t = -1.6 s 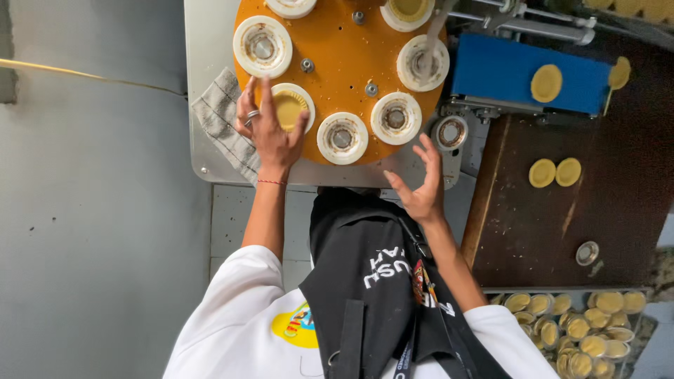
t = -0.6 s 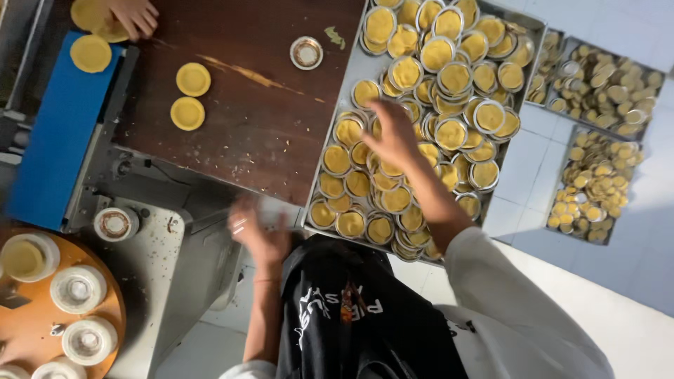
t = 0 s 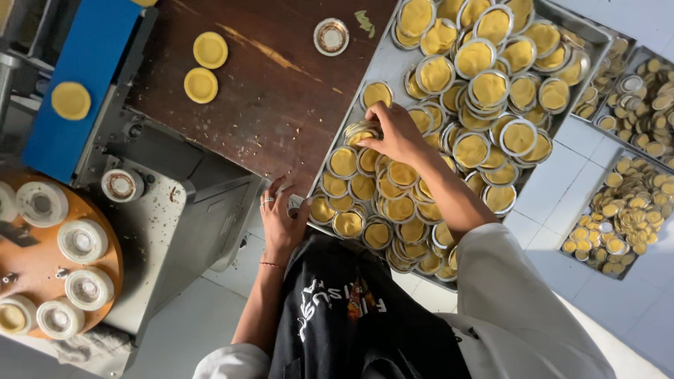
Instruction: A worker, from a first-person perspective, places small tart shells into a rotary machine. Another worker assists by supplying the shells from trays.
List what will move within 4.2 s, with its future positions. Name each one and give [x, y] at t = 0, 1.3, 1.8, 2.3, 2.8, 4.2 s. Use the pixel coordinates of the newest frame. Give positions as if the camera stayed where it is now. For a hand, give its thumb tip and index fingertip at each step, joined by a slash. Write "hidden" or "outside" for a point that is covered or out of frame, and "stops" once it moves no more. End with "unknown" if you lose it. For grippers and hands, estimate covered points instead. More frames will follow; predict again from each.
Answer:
stack of dough-filled metal tart tins: [363, 134] [400, 168] [287, 163] [179, 235] [103, 253] [18, 312]
left hand: [312, 207]/[299, 195] [352, 185]/[344, 157] [267, 185]/[263, 157] [177, 266]/[147, 240] outside outside
right hand: [363, 148]/[370, 121] [416, 164]/[414, 151] [305, 162]/[300, 135] [194, 255]/[181, 217] [106, 264]/[96, 239] [30, 337]/outside

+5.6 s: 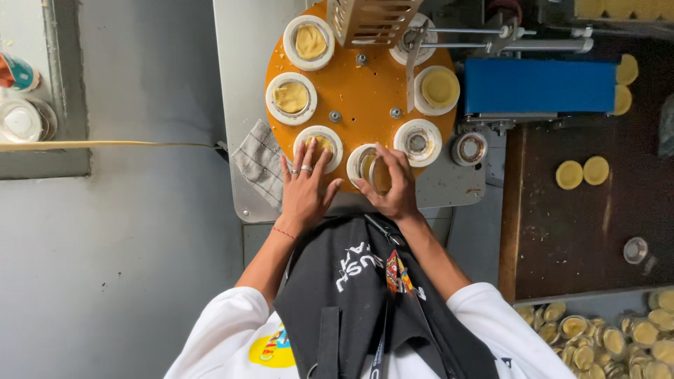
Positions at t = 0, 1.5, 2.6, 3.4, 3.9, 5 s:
stack of dough-filled metal tart tins: [374, 171] [421, 154] [442, 108] hidden hidden hidden
pressed yellow tart shell: hidden hidden hidden [565, 83] [523, 109] [502, 171]
left hand: [343, 185]/[330, 157] [355, 187]/[336, 153] [402, 191]/[386, 158] [461, 175]/[438, 144] [469, 150]/[449, 120] [519, 148]/[531, 156]
right hand: [358, 187]/[380, 151] [430, 164]/[416, 142] [438, 129]/[467, 98] [533, 110]/[589, 90] [500, 142]/[543, 91] [582, 147]/[536, 105]

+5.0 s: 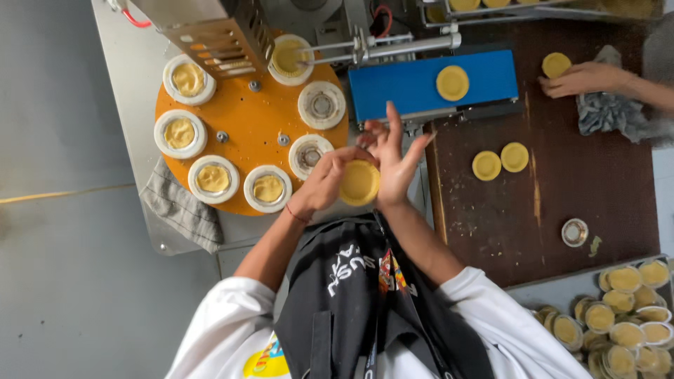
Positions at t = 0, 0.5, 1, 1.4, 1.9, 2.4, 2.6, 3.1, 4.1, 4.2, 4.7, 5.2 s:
pressed yellow tart shell: [358, 182] [380, 169] [382, 165] [390, 182] [485, 207] stops
tall stack of dough-filled metal tart tins: hidden hidden hidden hidden hidden hidden [540, 335] [570, 327] [543, 308] [548, 312] [593, 364] [567, 371]
small stack of dough-filled metal tart tins: hidden hidden hidden hidden hidden hidden hidden hidden [479, 334] [479, 334] [490, 333] [501, 331]
left hand: [337, 163]/[379, 165] [379, 190]/[391, 148] [364, 187]/[367, 135] [394, 146]/[383, 122] [421, 221]/[422, 203] [424, 238]/[432, 198] [418, 268]/[427, 237] [485, 338]/[515, 312] [462, 351]/[485, 323] [459, 355]/[491, 324] [483, 361]/[499, 327] [497, 335]/[517, 336]
right hand: [433, 148]/[391, 111] [437, 169]/[412, 124] [442, 178]/[410, 133] [449, 180]/[398, 164] [449, 224]/[444, 222] [487, 310]/[462, 297] [498, 317]/[526, 326] [543, 312]/[586, 322] [513, 313]/[552, 302] [522, 313]/[559, 303] [601, 377]/[601, 348] outside/[581, 353]

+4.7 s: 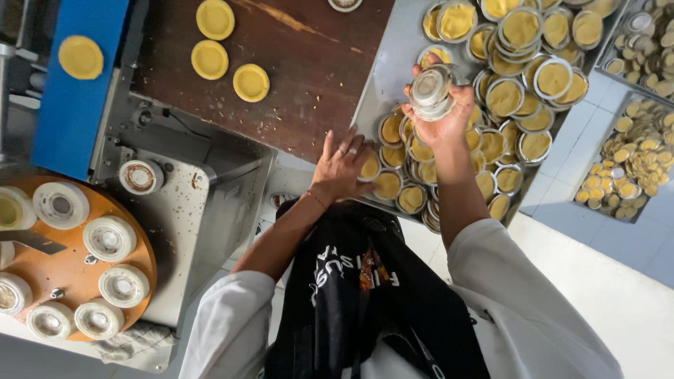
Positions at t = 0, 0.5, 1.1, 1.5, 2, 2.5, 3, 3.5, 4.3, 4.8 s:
tall stack of dough-filled metal tart tins: [433, 92] [441, 116] [412, 109] [225, 189] [123, 291] [131, 280] [110, 287] [92, 309] [57, 281] [19, 241]
small stack of dough-filled metal tart tins: [366, 165] [372, 153] [332, 177] [163, 262] outside outside [48, 350] [67, 342] hidden hidden
left hand: [383, 192]/[373, 149] [377, 157]/[386, 140] [340, 204]/[345, 163] [143, 270]/[153, 243] [14, 337]/outside outside [63, 330]/[34, 343] [99, 319]/[71, 326] [114, 314]/[75, 317] [131, 298]/[94, 307]
right hand: [452, 92]/[432, 65] [470, 120]/[443, 82] [440, 109]/[416, 76] [242, 184]/[209, 167] [136, 288]/[116, 273] [137, 281]/[129, 261] [120, 288]/[108, 270] [105, 317]/[95, 291] [76, 295]/[47, 260] [50, 253]/[4, 230]

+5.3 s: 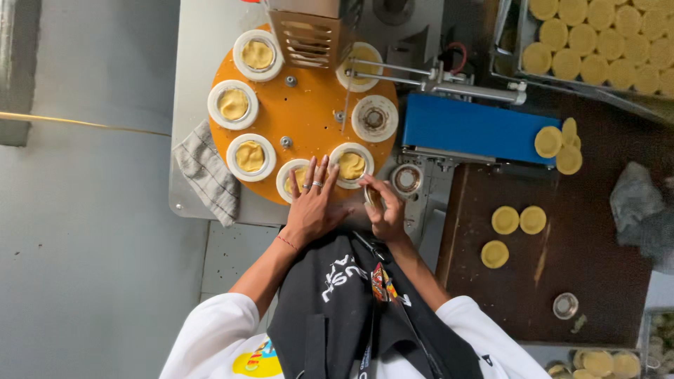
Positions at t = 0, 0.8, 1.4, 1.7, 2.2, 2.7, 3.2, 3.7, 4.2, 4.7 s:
pressed yellow tart shell: hidden hidden [376, 121] [376, 121] [376, 121] [417, 163] [362, 201] [389, 203] [439, 228] [462, 234]
left hand: [354, 218]/[339, 174] [404, 165]/[385, 129] [348, 217]/[305, 180] [385, 223]/[361, 180] [341, 194]/[297, 175] [384, 188]/[366, 152] [355, 190]/[375, 185] [392, 212]/[404, 186] [450, 254]/[460, 216] [449, 225]/[473, 202]
right hand: [364, 210]/[366, 181] [440, 194]/[445, 186] [387, 195]/[392, 180] [434, 163]/[465, 141] [453, 151]/[500, 131] [410, 196]/[444, 148] [424, 171]/[401, 137] [439, 206]/[429, 172] [475, 260]/[469, 214] [510, 276]/[499, 227]

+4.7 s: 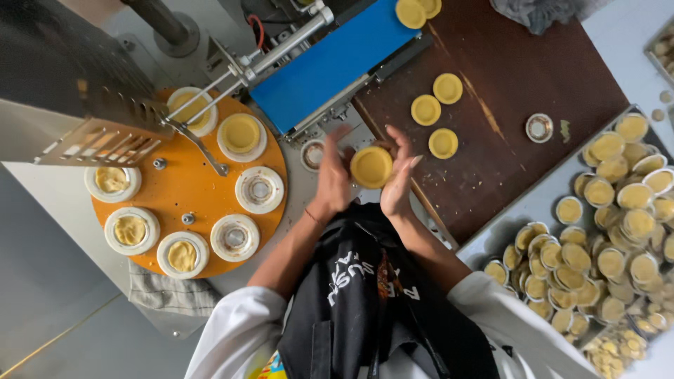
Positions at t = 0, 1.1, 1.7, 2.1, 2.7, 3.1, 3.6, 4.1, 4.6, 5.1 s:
pressed yellow tart shell: [371, 167] [395, 102] stops
pressed yellow tart shell: [240, 133] [399, 13] [326, 144] [318, 169] [323, 176] [349, 152] [364, 143] [389, 154] [511, 114] [511, 114]
left hand: [333, 181]/[351, 137] [340, 177]/[325, 169] [323, 152]/[311, 120] [322, 157]/[318, 139] [303, 170]/[331, 149] [286, 126]/[317, 155] [300, 149]/[313, 109] [338, 123]/[347, 101] [365, 161]/[366, 158] [373, 181]/[343, 144]
right hand: [428, 167]/[394, 133] [382, 44]/[407, 4] [337, 182]/[326, 104] [369, 123]/[345, 97] [377, 139]/[347, 117] [400, 138]/[366, 115] [416, 136]/[377, 110] [422, 137]/[375, 140] [433, 145]/[425, 145] [397, 137]/[408, 125]

